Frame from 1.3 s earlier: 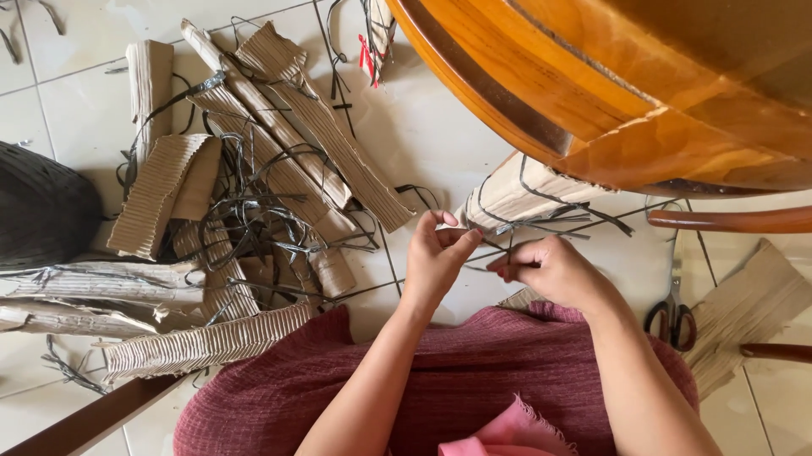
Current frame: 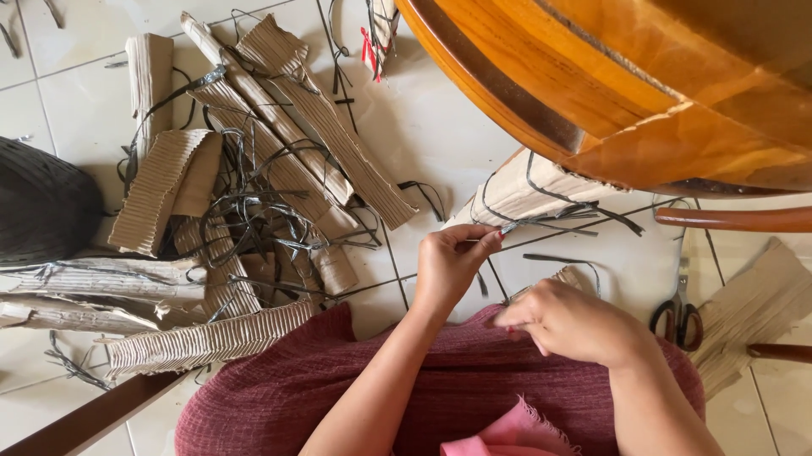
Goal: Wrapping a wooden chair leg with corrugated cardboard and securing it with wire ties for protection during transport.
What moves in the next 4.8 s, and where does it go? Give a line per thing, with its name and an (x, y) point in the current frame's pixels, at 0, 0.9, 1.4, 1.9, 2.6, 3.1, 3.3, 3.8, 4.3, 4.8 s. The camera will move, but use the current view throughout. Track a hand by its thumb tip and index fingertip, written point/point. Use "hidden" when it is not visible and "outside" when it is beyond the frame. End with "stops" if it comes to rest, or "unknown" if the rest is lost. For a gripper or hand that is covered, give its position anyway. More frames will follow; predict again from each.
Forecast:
left hand: (499, 236)/(496, 230) (485, 248)/(497, 258) (479, 241)/(490, 254) (479, 243)/(489, 256) (471, 247)/(482, 245) (462, 245)/(476, 249) (477, 261)/(490, 264) (485, 267)/(498, 270) (499, 259)/(502, 254) (506, 238)/(506, 236)
right hand: (524, 314)/(504, 327) (509, 243)/(491, 227) (513, 241)/(496, 233) (521, 238)/(513, 234) (507, 302)/(522, 313) (540, 230)/(556, 237) (536, 211)/(544, 228) (537, 226)/(532, 234) (507, 246)/(520, 248) (527, 241)/(525, 246)

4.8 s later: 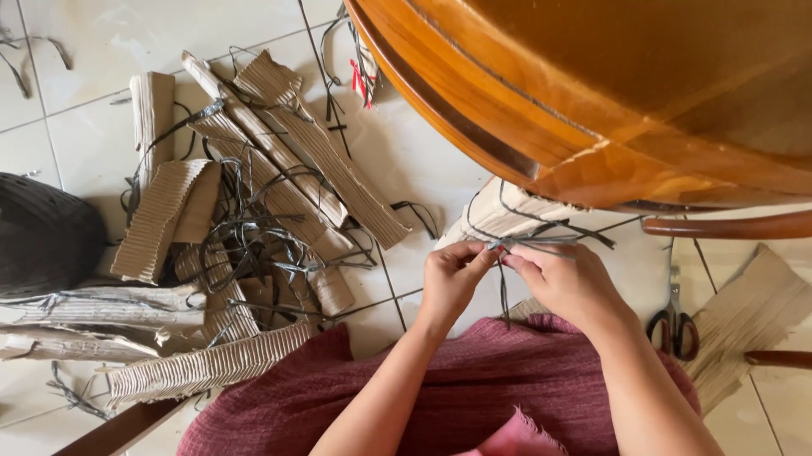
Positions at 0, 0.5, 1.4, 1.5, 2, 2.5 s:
right hand: (515, 256)/(513, 261) (526, 250)/(532, 269) (488, 267)/(498, 281) (483, 269)/(497, 288) (502, 279)/(495, 267) (494, 251)/(502, 260)

